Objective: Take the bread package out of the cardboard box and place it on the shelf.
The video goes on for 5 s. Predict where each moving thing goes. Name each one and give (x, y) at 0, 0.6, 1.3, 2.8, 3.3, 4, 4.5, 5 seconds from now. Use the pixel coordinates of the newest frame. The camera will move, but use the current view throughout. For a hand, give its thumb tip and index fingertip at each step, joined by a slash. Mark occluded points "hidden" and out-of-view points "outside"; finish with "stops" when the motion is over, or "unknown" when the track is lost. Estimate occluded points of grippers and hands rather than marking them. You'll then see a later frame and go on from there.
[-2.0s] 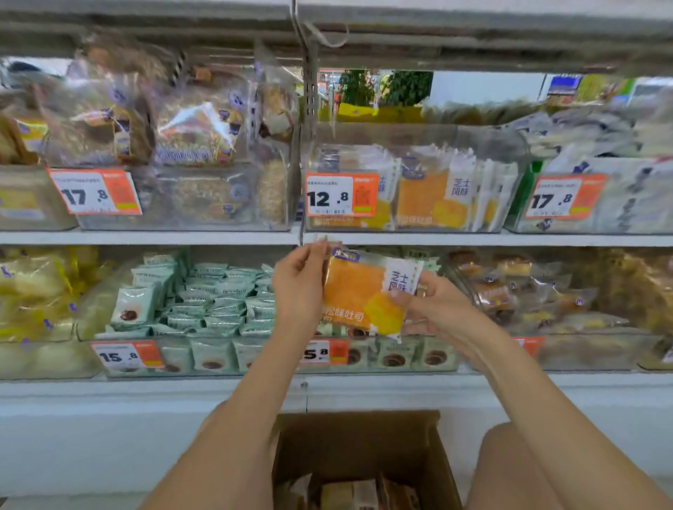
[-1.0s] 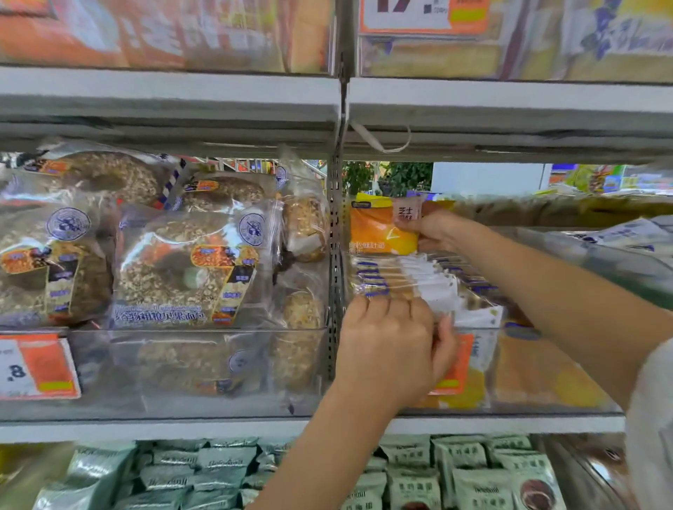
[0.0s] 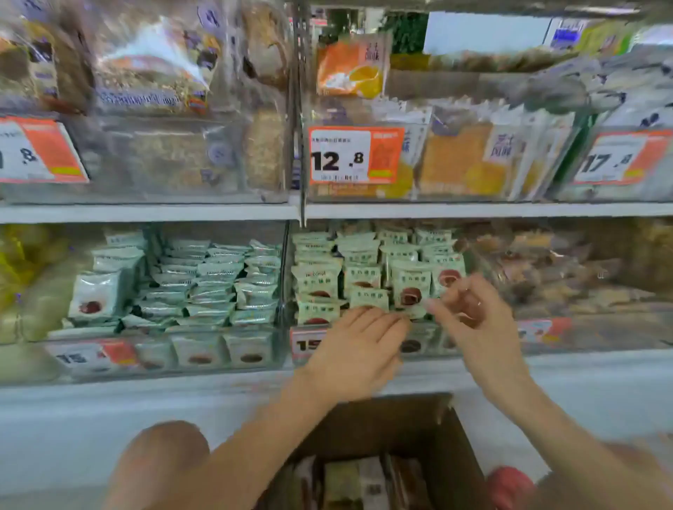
orange cheese toast bread package: hidden outside outside (485, 49) (356, 55) (347, 65) stops
left hand: (396, 352)/(404, 327) outside (322, 504)/(319, 508) (322, 80)/(329, 119) (379, 106)/(361, 121) (379, 106)/(363, 124) (375, 108)/(359, 127) (366, 346)/(369, 316)
right hand: (420, 306)/(443, 309) outside/(345, 509) outside/(344, 487) (521, 38)/(516, 38) (375, 29)/(384, 27) (366, 36)/(390, 52) (409, 3)/(414, 34) (413, 358)/(405, 349)

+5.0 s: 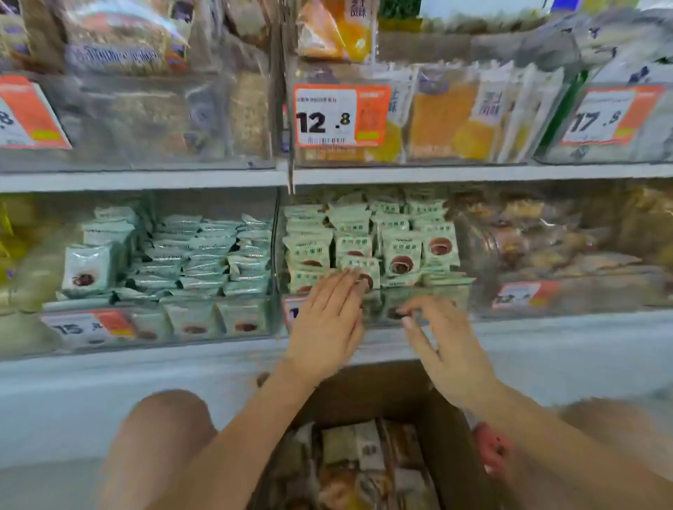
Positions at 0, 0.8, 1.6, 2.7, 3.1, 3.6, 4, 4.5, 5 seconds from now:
orange cheese toast bread package: (404, 445) (394, 445) (393, 454) (342, 463) (369, 471) (362, 387) (443, 65) (351, 6) (342, 18)
left hand: (357, 309)/(360, 281) outside/(325, 492) (346, 501)/(338, 496) (332, 442)/(327, 450) (316, 432)/(354, 450) (302, 341)/(328, 333) (289, 43)/(304, 107) (362, 63)/(347, 82) (363, 63)/(347, 84)
right hand: (401, 316)/(394, 310) (385, 470)/(405, 436) (383, 448)/(392, 431) (364, 463)/(353, 447) (398, 428)/(395, 447) (389, 362)/(382, 357) (482, 46)/(481, 40) outside outside

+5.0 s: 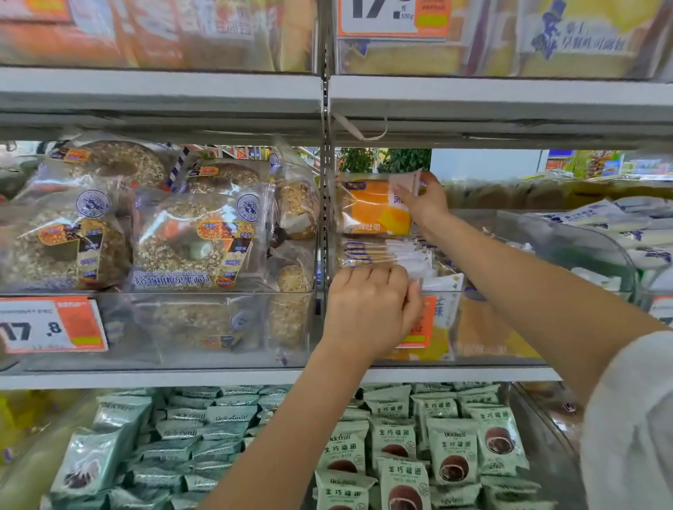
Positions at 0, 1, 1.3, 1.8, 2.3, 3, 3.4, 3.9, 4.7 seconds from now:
orange cheese toast bread package: outside outside outside outside outside outside outside outside (529, 281)
left hand: (405, 273)/(387, 283) (419, 308)/(405, 273) outside outside outside outside outside outside (377, 316)/(362, 315)
right hand: (395, 187)/(414, 175) (492, 230)/(495, 231) outside outside outside outside outside outside (577, 251)/(557, 264)

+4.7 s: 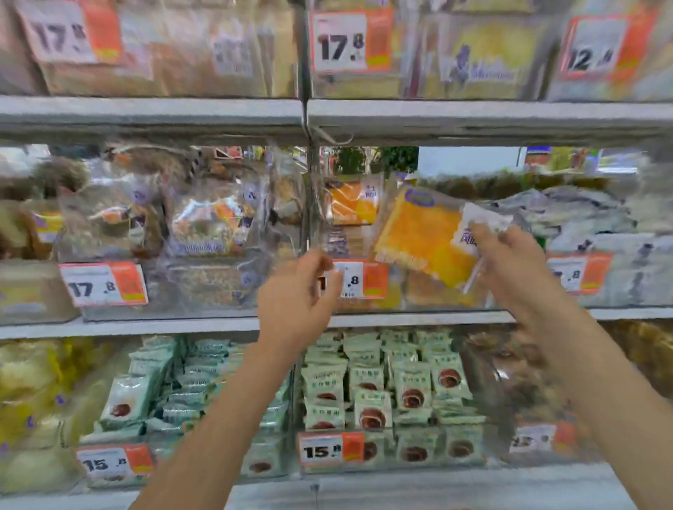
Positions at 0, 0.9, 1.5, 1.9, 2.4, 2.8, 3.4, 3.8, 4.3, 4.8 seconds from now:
orange cheese toast bread package: (436, 238) (357, 199) (356, 201) stops
left hand: (337, 260)/(331, 266) (376, 260)/(367, 245) (376, 260)/(366, 245) (375, 261)/(365, 246) (374, 264)/(365, 244) (393, 500)/(397, 468) outside outside outside outside
right hand: (470, 219)/(461, 228) (374, 176)/(392, 176) (372, 178)/(385, 178) (363, 181)/(374, 180) (413, 158)/(418, 161) (419, 444)/(419, 441) outside outside outside outside

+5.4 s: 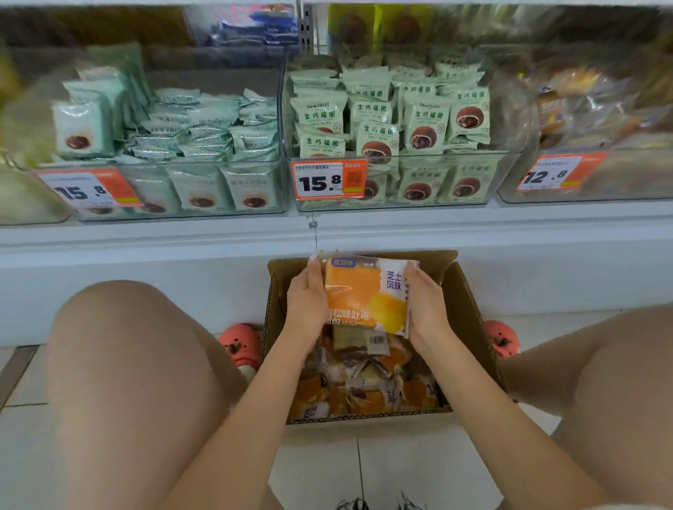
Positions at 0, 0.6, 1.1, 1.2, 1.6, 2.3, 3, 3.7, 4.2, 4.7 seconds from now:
orange cheese toast bread package: (367, 294) outside outside outside outside outside stops
orange cheese toast bread package: (361, 341) (361, 341) (361, 341) (361, 341) (361, 341) (361, 341) (361, 341) (359, 334) (360, 332) (379, 280)
left hand: (311, 252)/(343, 262) outside outside outside outside (389, 205)/(392, 177) (328, 361)/(326, 351) (351, 363)/(336, 322) (366, 330)/(364, 323) (336, 256)/(352, 276)
right hand: (404, 266)/(385, 270) outside outside outside outside (390, 149)/(386, 136) (370, 357)/(379, 345) (364, 322)/(368, 329) (360, 283)/(362, 266) (378, 254)/(383, 255)

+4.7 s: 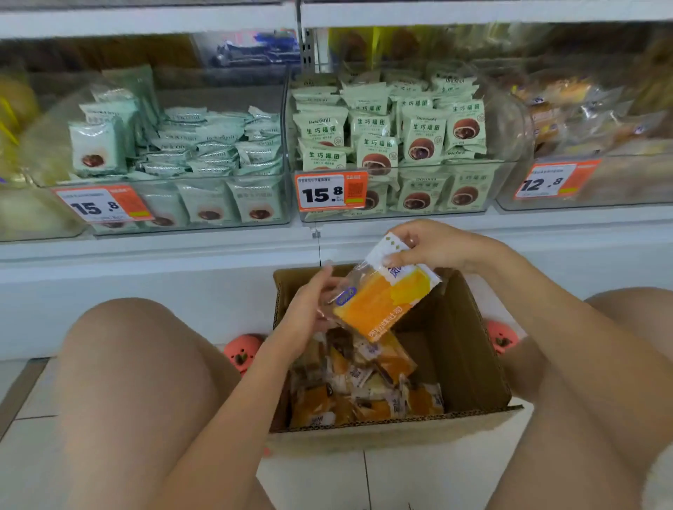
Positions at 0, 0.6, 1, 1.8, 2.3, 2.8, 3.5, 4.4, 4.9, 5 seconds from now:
orange cheese toast bread package: (382, 287) outside outside outside hidden hidden hidden hidden hidden hidden
orange cheese toast bread package: (423, 400) (423, 400) (423, 400) (423, 400) (423, 400) (420, 401) (418, 404) (370, 342) (384, 356) (383, 353)
left hand: (339, 264)/(355, 284) outside outside (421, 57)/(421, 21) (370, 311)/(367, 296) (343, 366)/(342, 355) (351, 375)/(351, 366) (369, 362)/(366, 357) (381, 382)/(376, 371) (382, 382)/(378, 368)
right hand: (380, 262)/(384, 263) outside outside outside (404, 336)/(403, 315) (404, 388)/(407, 371) (408, 405)/(396, 385) (397, 299)/(390, 314) (369, 298)/(369, 300) (370, 292)/(368, 297)

